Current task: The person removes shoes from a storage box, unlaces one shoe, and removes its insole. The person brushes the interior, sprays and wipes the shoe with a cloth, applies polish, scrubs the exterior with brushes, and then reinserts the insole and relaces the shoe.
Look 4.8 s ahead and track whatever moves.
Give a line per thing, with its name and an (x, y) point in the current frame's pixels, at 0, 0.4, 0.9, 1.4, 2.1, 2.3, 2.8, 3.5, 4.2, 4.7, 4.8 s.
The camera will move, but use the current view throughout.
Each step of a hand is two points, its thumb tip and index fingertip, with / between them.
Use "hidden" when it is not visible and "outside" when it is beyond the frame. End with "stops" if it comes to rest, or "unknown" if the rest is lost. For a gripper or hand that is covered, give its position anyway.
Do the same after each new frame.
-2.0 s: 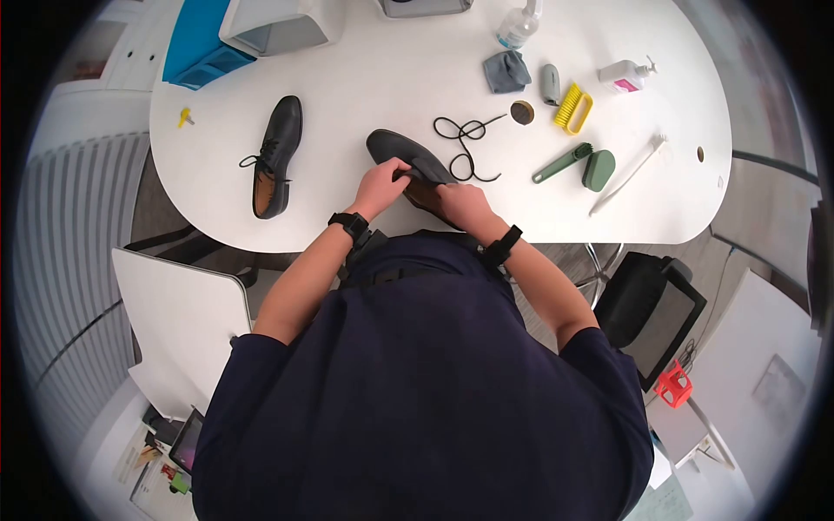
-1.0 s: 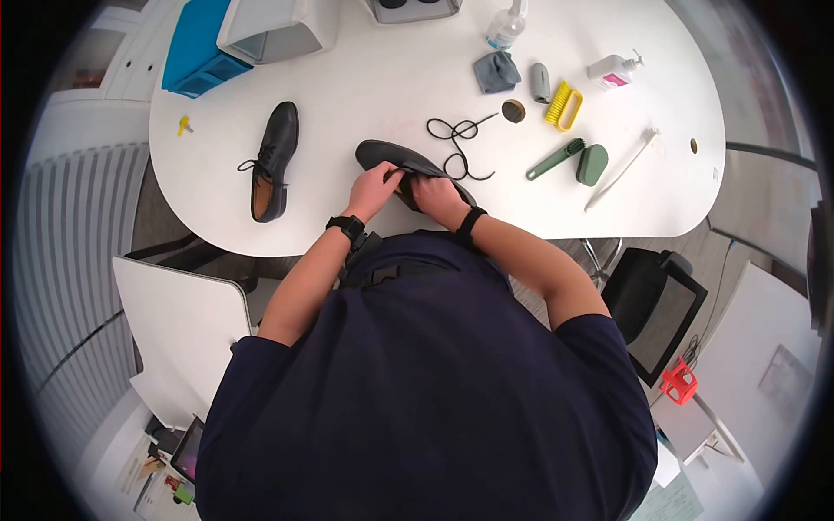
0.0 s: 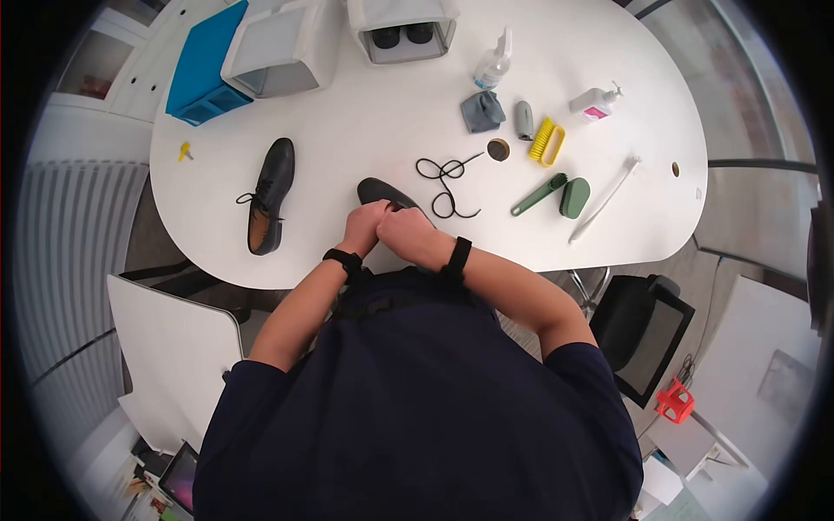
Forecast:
black leather shoe without lace: (388, 198) (404, 226) (407, 224) (409, 224) (402, 230) (401, 233) (395, 224) (388, 223) stops
tan insole with blue underside: hidden (452, 245) (453, 163) (450, 152) stops
long-handled white brush: (606, 199) (606, 199) (606, 199) (606, 199) (609, 198) (605, 205) (561, 205) (474, 260) (423, 251) (429, 240) (428, 237)
left hand: (391, 208)/(390, 210) (385, 214)/(387, 210) (386, 213)/(389, 209) (386, 213)/(389, 209) (366, 250)/(376, 236) (370, 252)/(375, 240) (372, 216)/(375, 215) (365, 215)/(367, 219) (376, 225)/(371, 220) stops
right hand: (397, 234)/(397, 228) (476, 246)/(472, 239) (476, 181)/(476, 176) (516, 206)/(516, 193) (571, 238)/(578, 228) (573, 238)/(583, 238) (557, 243)/(563, 227) (541, 293)/(536, 272) (479, 268)/(469, 268) (486, 257)/(480, 246) (479, 255)/(475, 247)

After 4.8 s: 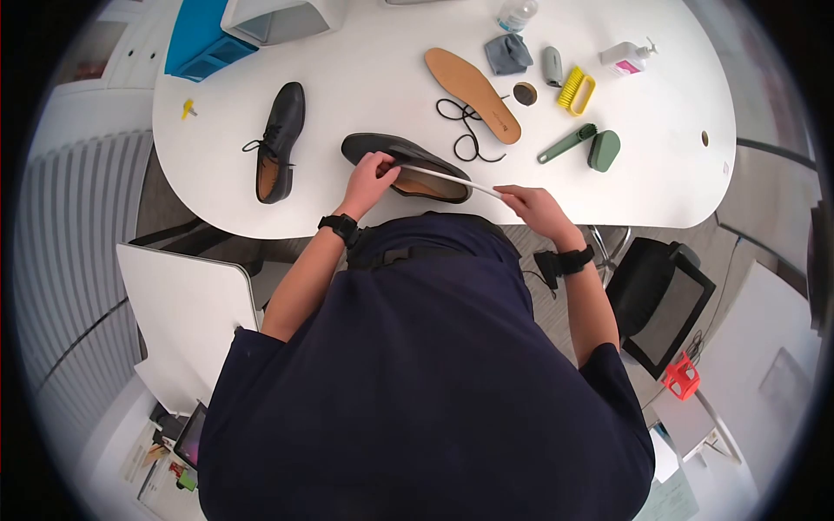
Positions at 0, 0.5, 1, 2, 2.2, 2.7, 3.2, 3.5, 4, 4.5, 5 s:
black leather shoe without lace: (407, 165) (405, 164) (403, 166) (397, 163) (398, 161) (399, 162) (398, 165) (391, 165) (381, 142) (406, 138) (398, 103)
long-handled white brush: (451, 178) (439, 191) (432, 190) (426, 195) (450, 182) (457, 185) (481, 202) (463, 198) (472, 212) (487, 216) (484, 181)
left hand: (396, 169)/(390, 163) (397, 171)/(389, 163) (392, 176)/(387, 165) (385, 177)/(378, 156) (386, 172)/(375, 150) (387, 171)/(374, 151) (382, 182)/(375, 160) (386, 176)/(380, 153) (395, 174)/(404, 151) (424, 162)/(432, 144) (421, 144)/(427, 125)
right hand: (505, 201)/(501, 192) (496, 218)/(488, 200) (481, 209)/(473, 220) (467, 216)/(473, 222) (498, 207)/(502, 212) (505, 214)/(505, 204) (551, 222)/(541, 217) (532, 219)/(520, 208) (545, 223)/(534, 212) (559, 246)/(535, 226) (551, 222)/(532, 202)

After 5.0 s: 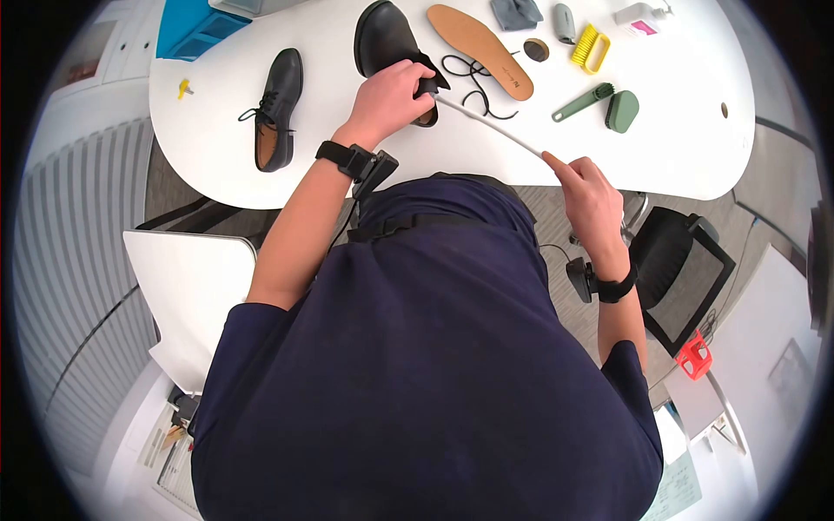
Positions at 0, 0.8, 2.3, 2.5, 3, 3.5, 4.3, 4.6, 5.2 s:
black leather shoe without lace: (396, 55) (421, 52) (380, 49) (372, 55) (348, 74) (347, 95) (377, 130) (382, 128) (389, 102)
long-handled white brush: (493, 126) (489, 150) (478, 139) (475, 135) (457, 135) (593, 134) (668, 126) stops
left hand: (424, 95)/(429, 77) (430, 85)/(441, 71) (398, 62)/(399, 50) (393, 72)/(394, 58) (367, 88)/(366, 71) (338, 96)/(343, 82) (369, 135)/(377, 120) (380, 130)/(386, 117) (427, 133)/(436, 109)
right hand: (570, 179)/(548, 156) (543, 186)/(530, 169) (543, 180)/(525, 167) (542, 178)/(521, 164) (530, 179)/(514, 163) (612, 180)/(601, 169) (656, 157)/(665, 155) (576, 113)/(564, 107) (434, 75)/(403, 92)

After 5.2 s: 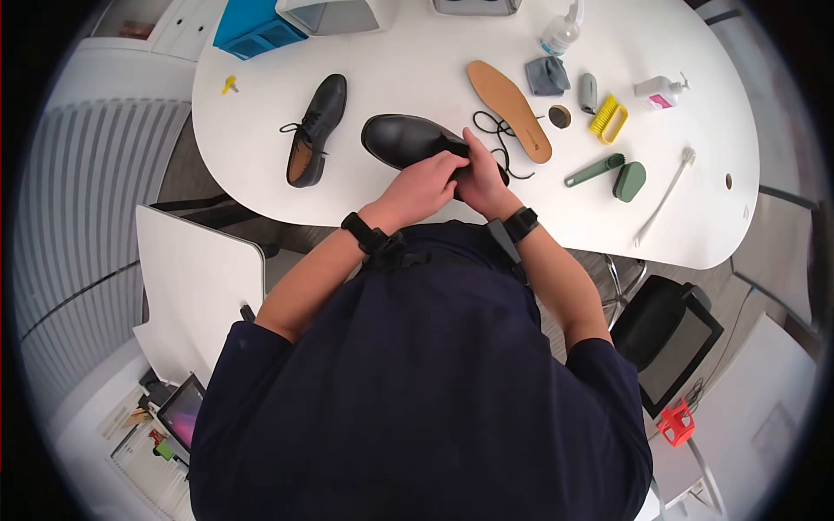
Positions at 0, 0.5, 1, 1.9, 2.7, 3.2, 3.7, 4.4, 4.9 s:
black leather shoe without lace: (425, 147) (477, 178) (488, 194) (481, 192) (438, 171) (433, 173) (444, 176) (435, 168) (435, 166)
tan insole with blue underside: (511, 108) (511, 108) (511, 108) (511, 108) (511, 108) (511, 108) (510, 107) (472, 80) (457, 78)
black shoelace: (496, 139) (496, 139) (496, 139) (496, 139) (496, 139) (496, 139) (496, 139) (468, 114) (466, 113)
left hand: (453, 181)/(465, 162) (417, 213)/(432, 218) (373, 220)/(381, 220) (374, 220)/(382, 220) (416, 200)/(424, 196) (434, 182)/(422, 172) (437, 185)/(424, 172) (413, 167)/(416, 160) (413, 164)/(416, 156)
right hand: (468, 130)/(438, 140) (468, 181)/(464, 161) (499, 190)/(488, 174) (515, 171)/(495, 165) (455, 158)/(439, 160) (464, 169)/(449, 173) (530, 159)/(529, 151) (483, 123)/(477, 101) (537, 57)/(554, 50)

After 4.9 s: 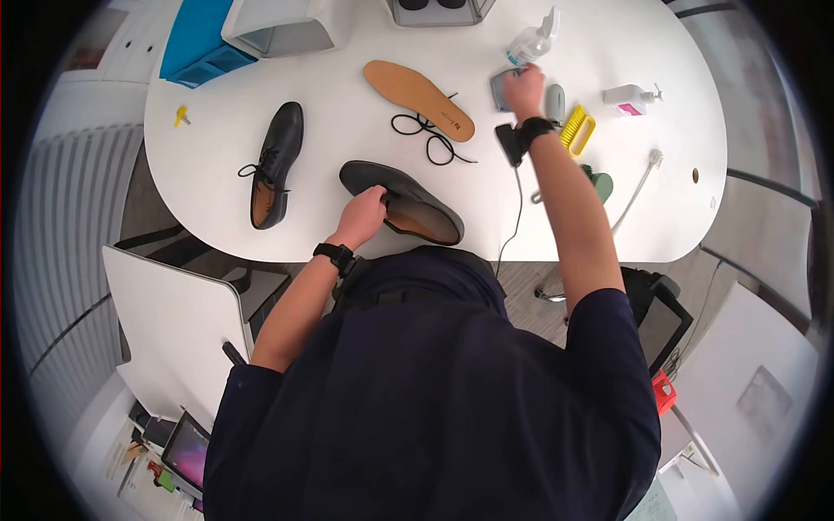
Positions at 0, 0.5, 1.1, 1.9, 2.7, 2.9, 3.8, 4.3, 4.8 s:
clear spray bottle: (532, 42) (529, 44) (521, 188) (482, 260) (492, 262) (501, 261) (398, 207) (365, 229) (355, 231)
left hand: (379, 202)/(382, 192) (383, 219)/(377, 207) (379, 219)/(378, 203) (374, 239)/(372, 215) (376, 225)/(383, 204) (384, 223)/(396, 203) (373, 202)/(362, 175) (366, 199)/(360, 170) (357, 200)/(345, 188)
right hand: (504, 74)/(522, 64) (539, 32)/(549, 36) (546, 159)/(535, 152) (467, 257)/(458, 237) (471, 253)/(473, 232) (481, 244)/(489, 225) (354, 167)/(370, 148) (362, 198)/(360, 184) (376, 207)/(373, 188)

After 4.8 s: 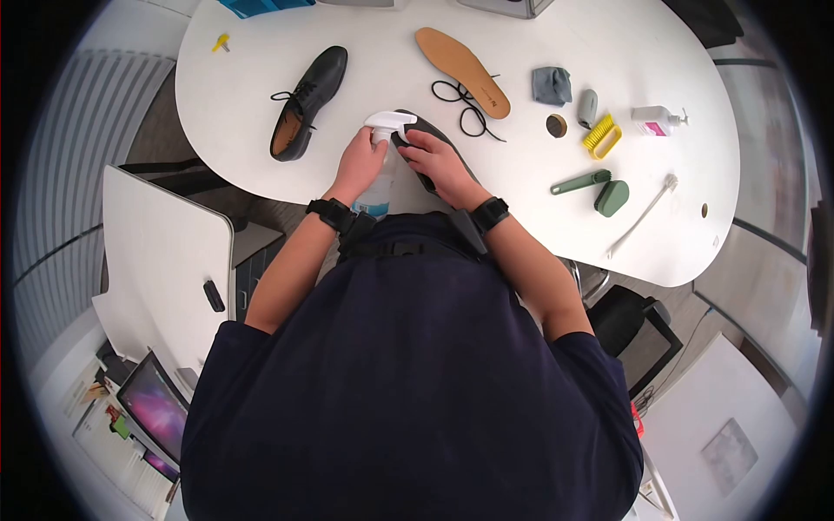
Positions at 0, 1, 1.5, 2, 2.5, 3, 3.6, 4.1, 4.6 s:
black leather shoe without lace: (435, 143) (439, 162) (452, 167) (460, 164) (455, 159) (446, 153) (440, 149) (432, 142) (430, 136)
clear spray bottle: (378, 175) (378, 183) (396, 167) (405, 189) (404, 197) (428, 165) (503, 148) (594, 69) (576, 36)
left hand: (389, 142)/(377, 131) (395, 159)/(397, 143) (413, 159)/(413, 148) (415, 192)/(417, 181) (405, 206)/(411, 195) (430, 135)/(436, 119) (449, 168)/(448, 127) (426, 173)/(430, 145) (422, 171)/(429, 142)
right hand: (409, 149)/(407, 135) (467, 179)/(468, 156) (484, 191)/(483, 174) (487, 188)/(482, 178) (479, 187)/(477, 173) (459, 178)/(461, 157) (485, 177)/(501, 151) (571, 75)/(588, 77) (557, 48)/(579, 49)

